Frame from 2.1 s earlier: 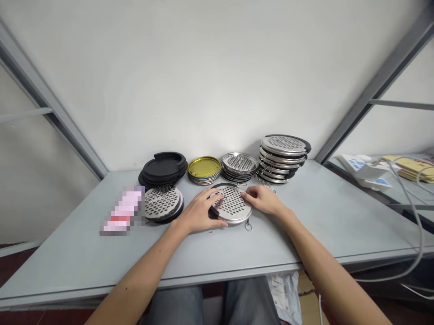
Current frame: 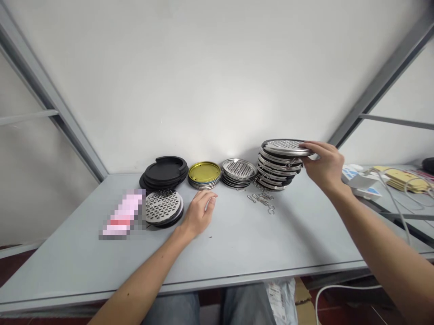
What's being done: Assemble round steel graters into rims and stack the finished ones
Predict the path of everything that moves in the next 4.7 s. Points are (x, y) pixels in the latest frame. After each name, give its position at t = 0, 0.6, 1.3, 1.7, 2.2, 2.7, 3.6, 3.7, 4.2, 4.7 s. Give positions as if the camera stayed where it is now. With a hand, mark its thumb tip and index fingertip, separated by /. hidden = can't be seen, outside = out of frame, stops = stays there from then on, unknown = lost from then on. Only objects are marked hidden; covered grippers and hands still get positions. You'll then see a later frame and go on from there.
left hand: (213, 198)/(220, 198) (216, 200)/(218, 199) (216, 202)/(219, 204) (216, 203)/(219, 205) (218, 205)/(220, 208) (219, 206)/(220, 210) (218, 207)/(220, 211) (218, 207)/(221, 212) (215, 204)/(218, 206) (213, 213)/(211, 201)
right hand: (304, 151)/(300, 144) (304, 157)/(295, 146) (284, 154)/(289, 148) (292, 153)/(295, 147) (296, 153)/(301, 148) (313, 157)/(308, 147) (235, 183)/(232, 170) (235, 182)/(231, 171) (217, 185)/(207, 176) (211, 183)/(208, 183)

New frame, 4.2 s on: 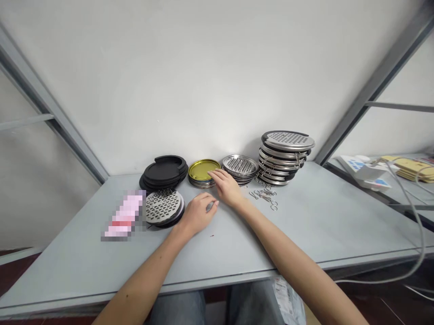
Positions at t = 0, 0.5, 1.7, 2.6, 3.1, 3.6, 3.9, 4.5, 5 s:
shiny gold round tray: (204, 170) (205, 171) (236, 195) (224, 203) (223, 212) stops
perforated steel grater disc: (163, 205) (163, 205) (163, 205) (163, 205) (163, 205) (166, 203) (166, 202) (221, 207) (223, 208)
left hand: (216, 202)/(219, 204) (214, 211)/(212, 199) (203, 196)/(208, 188) (222, 220)/(218, 197) (178, 205)/(165, 188) (179, 204)/(159, 188) (177, 206)/(161, 184) (228, 226)/(224, 191) (228, 227)/(226, 192)
right hand: (218, 183)/(207, 174) (212, 181)/(209, 181) (255, 183)/(251, 184) (242, 199)/(235, 196) (241, 200)/(235, 200) (239, 202)/(233, 202) (239, 203)/(233, 203) (238, 209)/(229, 202) (237, 196)/(235, 200)

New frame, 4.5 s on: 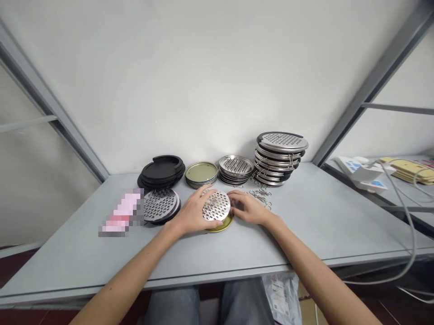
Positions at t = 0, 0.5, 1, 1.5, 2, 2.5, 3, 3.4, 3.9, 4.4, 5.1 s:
perforated steel grater disc: (214, 206) (216, 207) (219, 192) (220, 198) (217, 207) (215, 211) (223, 192) (225, 187) (218, 206) (218, 209) (216, 210)
left hand: (220, 224)/(217, 191) (220, 226)/(220, 192) (218, 213)/(209, 179) (214, 234)/(210, 188) (212, 237)/(207, 188) (211, 236)/(204, 189) (211, 236)/(205, 188) (212, 235)/(203, 187) (212, 235)/(204, 187) (212, 235)/(200, 187) (213, 234)/(208, 198)
right hand: (231, 208)/(223, 201) (230, 195)/(229, 200) (234, 188)/(233, 190) (233, 191)/(234, 194) (230, 197)/(230, 202) (230, 204)/(230, 209) (240, 186)/(239, 190) (243, 183)/(243, 188) (230, 193)/(232, 199) (232, 198)/(232, 203) (228, 202)/(224, 195)

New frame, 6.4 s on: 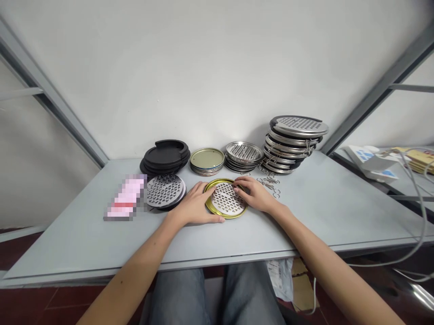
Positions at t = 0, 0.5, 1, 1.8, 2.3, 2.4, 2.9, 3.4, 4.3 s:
left hand: (224, 223)/(218, 187) (224, 222)/(218, 188) (225, 222)/(216, 190) (225, 221)/(214, 192) (226, 220)/(216, 191) (226, 220)/(217, 191) (226, 219)/(215, 192) (227, 219)/(214, 193) (226, 212)/(224, 209)
right hand: (236, 189)/(230, 186) (234, 190)/(229, 185) (234, 189)/(229, 186) (236, 187)/(231, 188) (234, 188)/(229, 187) (234, 188)/(229, 187) (244, 178)/(236, 184) (239, 184)/(237, 192) (234, 198)/(233, 185)

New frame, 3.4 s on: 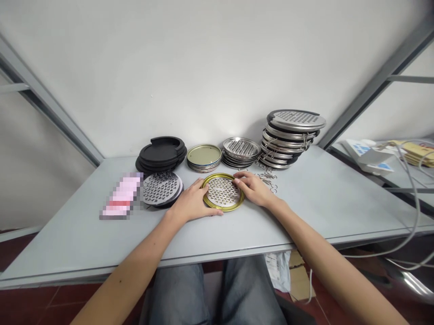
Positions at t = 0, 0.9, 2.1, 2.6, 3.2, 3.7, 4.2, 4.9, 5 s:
shiny gold round tray: (223, 192) (222, 189) (223, 189) (223, 189) (232, 196) (231, 197) (228, 204) stops
perforated steel grater disc: (223, 191) (222, 189) (222, 190) (222, 189) (230, 197) (231, 198) (227, 204) stops
left hand: (223, 215)/(211, 190) (223, 208)/(221, 205) (226, 208)/(209, 171) (226, 208)/(211, 172) (226, 204)/(220, 182) (229, 217)/(225, 183) (222, 200)/(217, 185) (223, 201)/(220, 189) (223, 201)/(220, 189)
right hand: (236, 180)/(234, 188) (231, 194)/(230, 181) (231, 188)/(230, 183) (239, 189)/(231, 182) (244, 181)/(235, 178) (243, 177)/(237, 172) (232, 185)/(222, 181) (229, 194)/(223, 188) (230, 194)/(223, 187)

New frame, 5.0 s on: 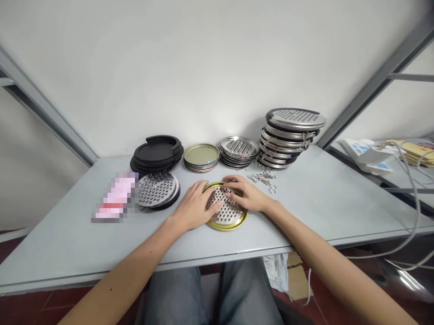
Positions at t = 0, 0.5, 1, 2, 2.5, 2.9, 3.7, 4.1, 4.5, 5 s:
shiny gold round tray: (225, 206) (225, 206) (225, 206) (225, 206) (226, 206) (225, 206) (227, 199) (227, 195) (226, 194) (227, 198)
perforated steel grater disc: (226, 206) (225, 206) (225, 206) (225, 206) (226, 206) (225, 206) (227, 198) (226, 194) (226, 193) (225, 197)
left hand: (220, 203)/(217, 190) (220, 203)/(218, 191) (219, 202)/(218, 191) (219, 200)/(218, 191) (218, 200)/(217, 191) (218, 200)/(217, 191) (218, 196)/(214, 172) (214, 191)/(210, 174) (213, 190)/(210, 176) (213, 191)/(211, 182)
right hand: (227, 195)/(220, 188) (226, 197)/(220, 189) (232, 191)/(226, 190) (228, 187)/(225, 186) (228, 189)/(225, 190) (230, 183)/(227, 186) (236, 183)/(233, 166) (239, 179)/(239, 167) (240, 179)/(239, 168) (233, 178)/(229, 175)

